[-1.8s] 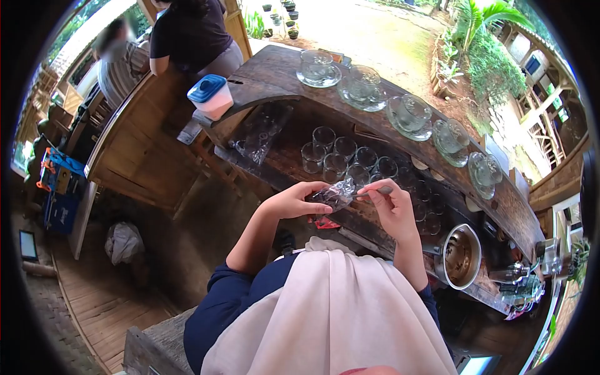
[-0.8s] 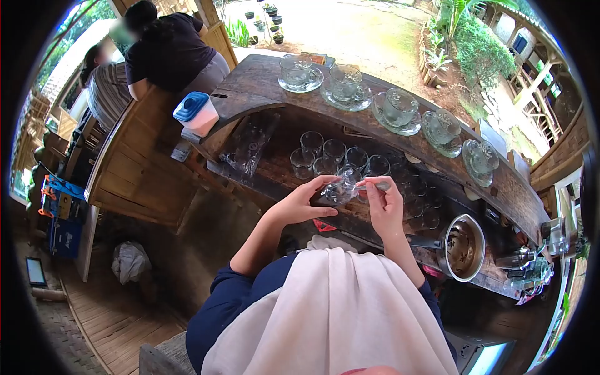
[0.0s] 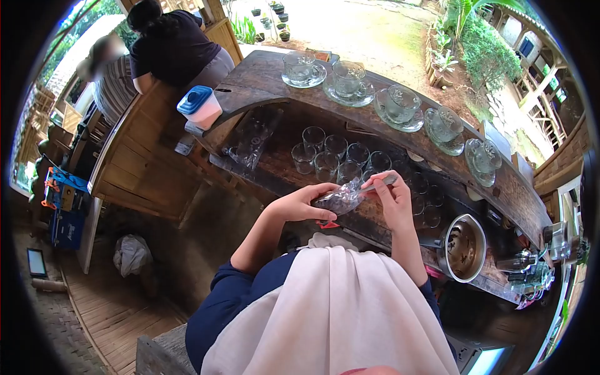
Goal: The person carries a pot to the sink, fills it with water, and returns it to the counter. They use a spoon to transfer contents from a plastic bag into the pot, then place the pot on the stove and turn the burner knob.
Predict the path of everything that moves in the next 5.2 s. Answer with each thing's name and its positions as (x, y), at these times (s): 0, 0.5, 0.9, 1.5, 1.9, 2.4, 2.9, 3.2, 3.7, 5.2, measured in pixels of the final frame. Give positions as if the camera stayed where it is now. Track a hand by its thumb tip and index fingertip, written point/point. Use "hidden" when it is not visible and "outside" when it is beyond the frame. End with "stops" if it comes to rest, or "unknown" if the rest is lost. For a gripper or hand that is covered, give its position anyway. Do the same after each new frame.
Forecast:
small clear plastic bag of dark spices: (339, 200) (353, 207) (381, 221) (451, 241) (480, 241) (480, 237) (477, 235) (476, 239) (474, 237) (386, 197)
metal spoon: (370, 186) (385, 196) (409, 209) (474, 240) (492, 242) (499, 247) (492, 246) (490, 245) (492, 251) (443, 223)
left hand: (335, 219)/(345, 191) (347, 226)/(359, 202) (371, 237)/(386, 214) (444, 255)/(454, 238) (472, 254)/(481, 236) (471, 247)/(483, 231) (469, 244)/(480, 230) (468, 243)/(481, 233) (466, 239)/(479, 231) (384, 217)/(392, 187)
right hand: (378, 180)/(374, 179) (389, 194)/(385, 193) (413, 204)/(411, 202) (480, 237)/(478, 233) (499, 242)/(497, 239) (505, 249)/(501, 247) (504, 248)/(502, 245) (500, 247)/(501, 241) (504, 253)/(506, 245) (469, 235)/(462, 229)

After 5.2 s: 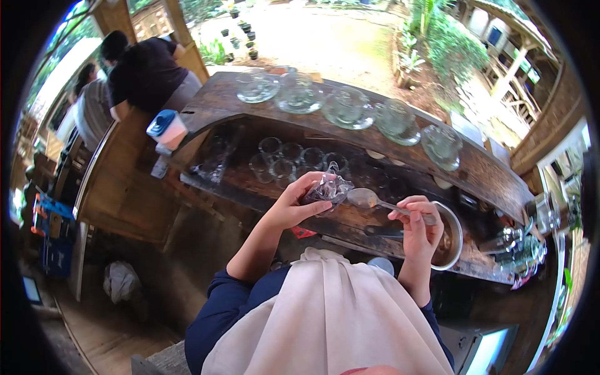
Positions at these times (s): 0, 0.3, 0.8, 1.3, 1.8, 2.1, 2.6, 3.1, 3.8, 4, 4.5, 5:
small clear plastic bag of dark spices: (328, 189) (256, 181) (185, 184) (189, 184) (197, 173) (200, 173) (204, 170) (202, 165) (195, 166) hidden hidden hidden
metal spoon: (386, 205) (284, 199) (220, 183) (204, 179) (209, 176) (212, 178) (212, 167) (206, 161) hidden hidden hidden hidden
left hand: (329, 209)/(334, 179) (258, 194)/(259, 174) (183, 190)/(183, 179) (194, 186)/(191, 187) (201, 178)/(202, 180) (203, 180)/(203, 178) (205, 173)/(203, 170) (208, 170)/(206, 169) (191, 172)/(190, 164) (195, 165)/(197, 155) (305, 188)/(318, 179) (382, 230)/(378, 230)
right hand: (418, 213)/(409, 209) (310, 200)/(303, 199) (234, 182)/(229, 183) (214, 179)/(211, 179) (219, 177)/(216, 177) (222, 177)/(219, 177) (220, 171)/(219, 167) (202, 165)/(208, 152) (199, 166)/(200, 156) (203, 171)/(202, 162) (370, 203)/(372, 186) (459, 260)/(466, 259)

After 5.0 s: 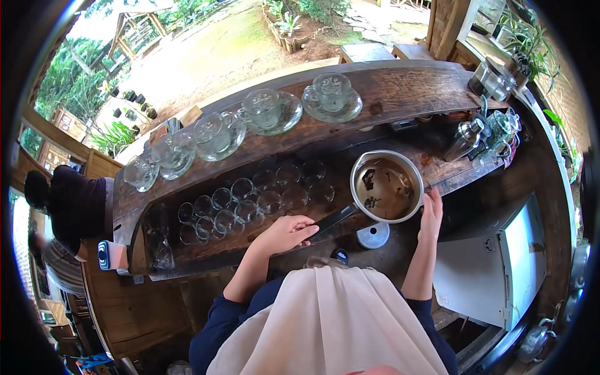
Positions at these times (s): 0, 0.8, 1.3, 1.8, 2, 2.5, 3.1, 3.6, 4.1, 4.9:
steel saucepan with black handle: (386, 187) (389, 214) (404, 280) (440, 342) (450, 359) outside (494, 373) outside outside outside
left hand: (315, 229)/(315, 228) (323, 250)/(323, 248) (334, 284)/(336, 280) (406, 331)/(407, 327) (430, 343)/(430, 340) (477, 351)/(474, 351) (518, 342)/(514, 342) (520, 357)/(517, 358) (512, 368)/(510, 370) (516, 366)/(511, 368)
right hand: (425, 195)/(433, 187) (412, 237)/(417, 221) (413, 311)/(425, 299) (432, 369)/(445, 362) outside outside outside outside outside outside

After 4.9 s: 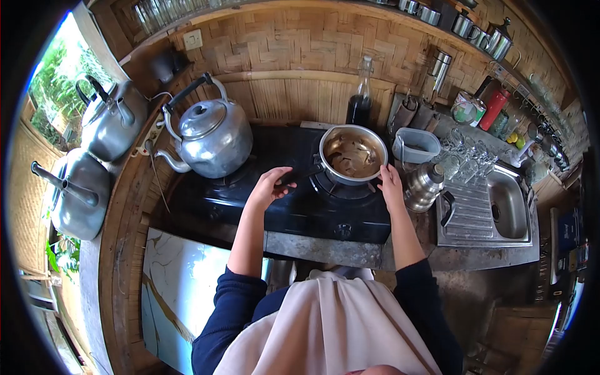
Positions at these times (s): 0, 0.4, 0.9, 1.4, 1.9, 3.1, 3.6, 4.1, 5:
left hand: (283, 170)/(292, 171) (314, 233)/(320, 231) (335, 247)/(338, 235) (335, 243)/(340, 233) (336, 243)/(343, 234) (333, 240)/(341, 238) (335, 238)/(345, 236) (331, 238)/(338, 233) (332, 240)/(340, 234)
right hand: (383, 168)/(382, 165) (339, 240)/(349, 245) (342, 238)/(348, 240) (342, 237)/(347, 240) (340, 240)/(343, 238) (334, 238)/(337, 237) (340, 242)/(343, 238) (338, 239)/(344, 246) (341, 236)/(348, 240)

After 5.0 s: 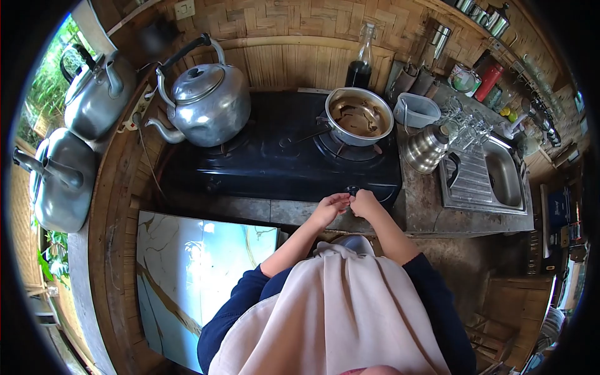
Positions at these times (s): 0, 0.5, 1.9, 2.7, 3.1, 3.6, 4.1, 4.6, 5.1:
black stove burner knob: (353, 191) (353, 189) (351, 191) (370, 221) (353, 205) (353, 195) (355, 195) (357, 195) (351, 193)
left hand: (344, 203)/(350, 196) (341, 206)/(348, 199) (341, 206)/(350, 202) (342, 228)/(345, 217) (323, 227)/(327, 216) (331, 228)/(337, 220) (325, 234)/(335, 226) (331, 238)/(341, 230) (345, 241)/(345, 251)
right hand: (351, 199)/(357, 203) (346, 203)/(348, 201) (345, 201)/(346, 201) (368, 232)/(369, 224) (363, 220)/(364, 211) (352, 201)/(354, 198) (349, 197)/(355, 199) (351, 196)/(356, 201) (350, 197)/(355, 205)

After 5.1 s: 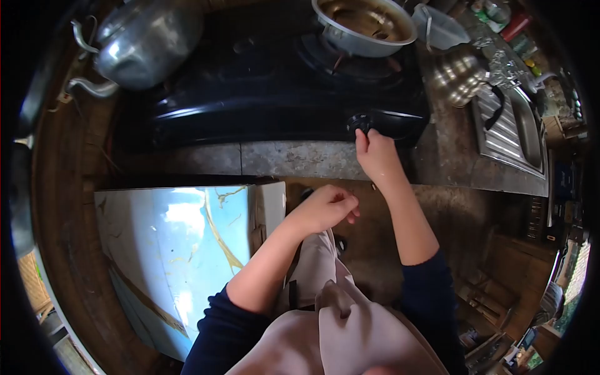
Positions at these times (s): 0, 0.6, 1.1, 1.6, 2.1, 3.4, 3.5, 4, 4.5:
left hand: (355, 202)/(355, 216) (350, 206)/(335, 215) (356, 215)/(340, 222) (359, 221)/(345, 228) (358, 219)/(345, 224) (355, 205)/(350, 212) (353, 198)/(352, 210) (463, 193)/(454, 210) (494, 308)/(480, 315)
right hand: (359, 131)/(366, 144) (353, 130)/(368, 140) (370, 141)/(368, 139) (365, 146)/(364, 138) (363, 140)/(367, 140) (410, 190)/(413, 170) (423, 196)/(428, 178) (485, 235)/(476, 236) (496, 339)/(487, 339)

